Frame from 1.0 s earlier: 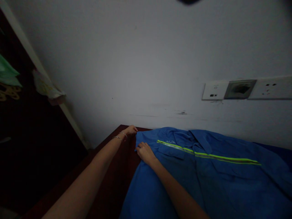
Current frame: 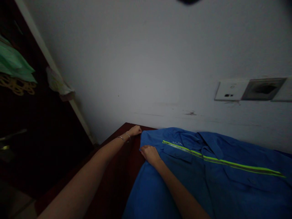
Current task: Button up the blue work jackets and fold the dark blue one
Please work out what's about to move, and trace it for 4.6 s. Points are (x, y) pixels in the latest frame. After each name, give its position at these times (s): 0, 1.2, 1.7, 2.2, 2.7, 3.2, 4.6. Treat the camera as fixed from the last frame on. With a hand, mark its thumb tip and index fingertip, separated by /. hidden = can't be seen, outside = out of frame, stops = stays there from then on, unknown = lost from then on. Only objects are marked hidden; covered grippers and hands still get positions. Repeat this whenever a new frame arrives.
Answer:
light blue work jacket with reflective stripe: (208, 192) (208, 192) (208, 192) (208, 194) (208, 197) (211, 206) (214, 200)
right hand: (142, 151)/(142, 152) (143, 150)/(143, 151) (143, 152)/(142, 152) (142, 153)/(141, 153) (144, 149)/(142, 147) outside/(289, 160) outside

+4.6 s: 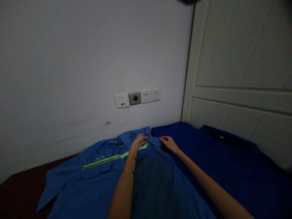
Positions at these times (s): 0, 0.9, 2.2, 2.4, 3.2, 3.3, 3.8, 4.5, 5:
light blue work jacket with reflective stripe: (130, 192) (131, 193) (130, 193) (131, 193) (131, 194) (131, 194) (131, 192) (135, 189) (136, 189)
left hand: (148, 137)/(147, 137) (138, 138)/(139, 134) (135, 134)/(137, 132) (134, 132)/(136, 129) (135, 134)/(136, 130) (135, 133)/(136, 130) (137, 131)/(137, 128) (163, 120)/(164, 120) (162, 127)/(163, 123)
right hand: (159, 138)/(159, 139) (159, 142)/(156, 134) (154, 142)/(153, 143) (157, 141)/(154, 139) (156, 141)/(152, 140) (156, 141)/(152, 140) (161, 139)/(158, 138) (176, 142)/(175, 139) (175, 142)/(175, 142)

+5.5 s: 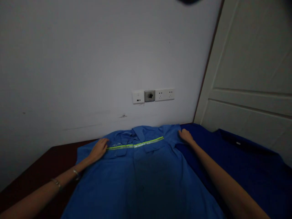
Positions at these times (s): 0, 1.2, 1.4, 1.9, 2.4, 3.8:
light blue work jacket with reflective stripe: (139, 182) (134, 202) (134, 208) (136, 203) (139, 200) (136, 208)
left hand: (107, 145)/(110, 142) (85, 153)/(86, 149) (114, 143)/(114, 141) (172, 146)/(165, 143) (170, 139)/(170, 143) (138, 175)/(142, 162)
right hand: (179, 131)/(181, 133) (195, 198)/(186, 184) outside/(208, 208) outside outside (213, 206)/(200, 196)

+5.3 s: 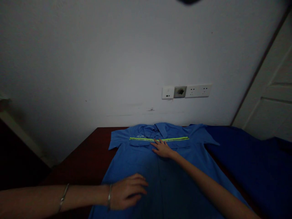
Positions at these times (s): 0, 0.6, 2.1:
light blue work jacket with reflective stripe: (160, 173) (157, 165) (157, 159)
right hand: (153, 151)/(151, 143) (161, 126)/(160, 124) (165, 119)/(164, 120)

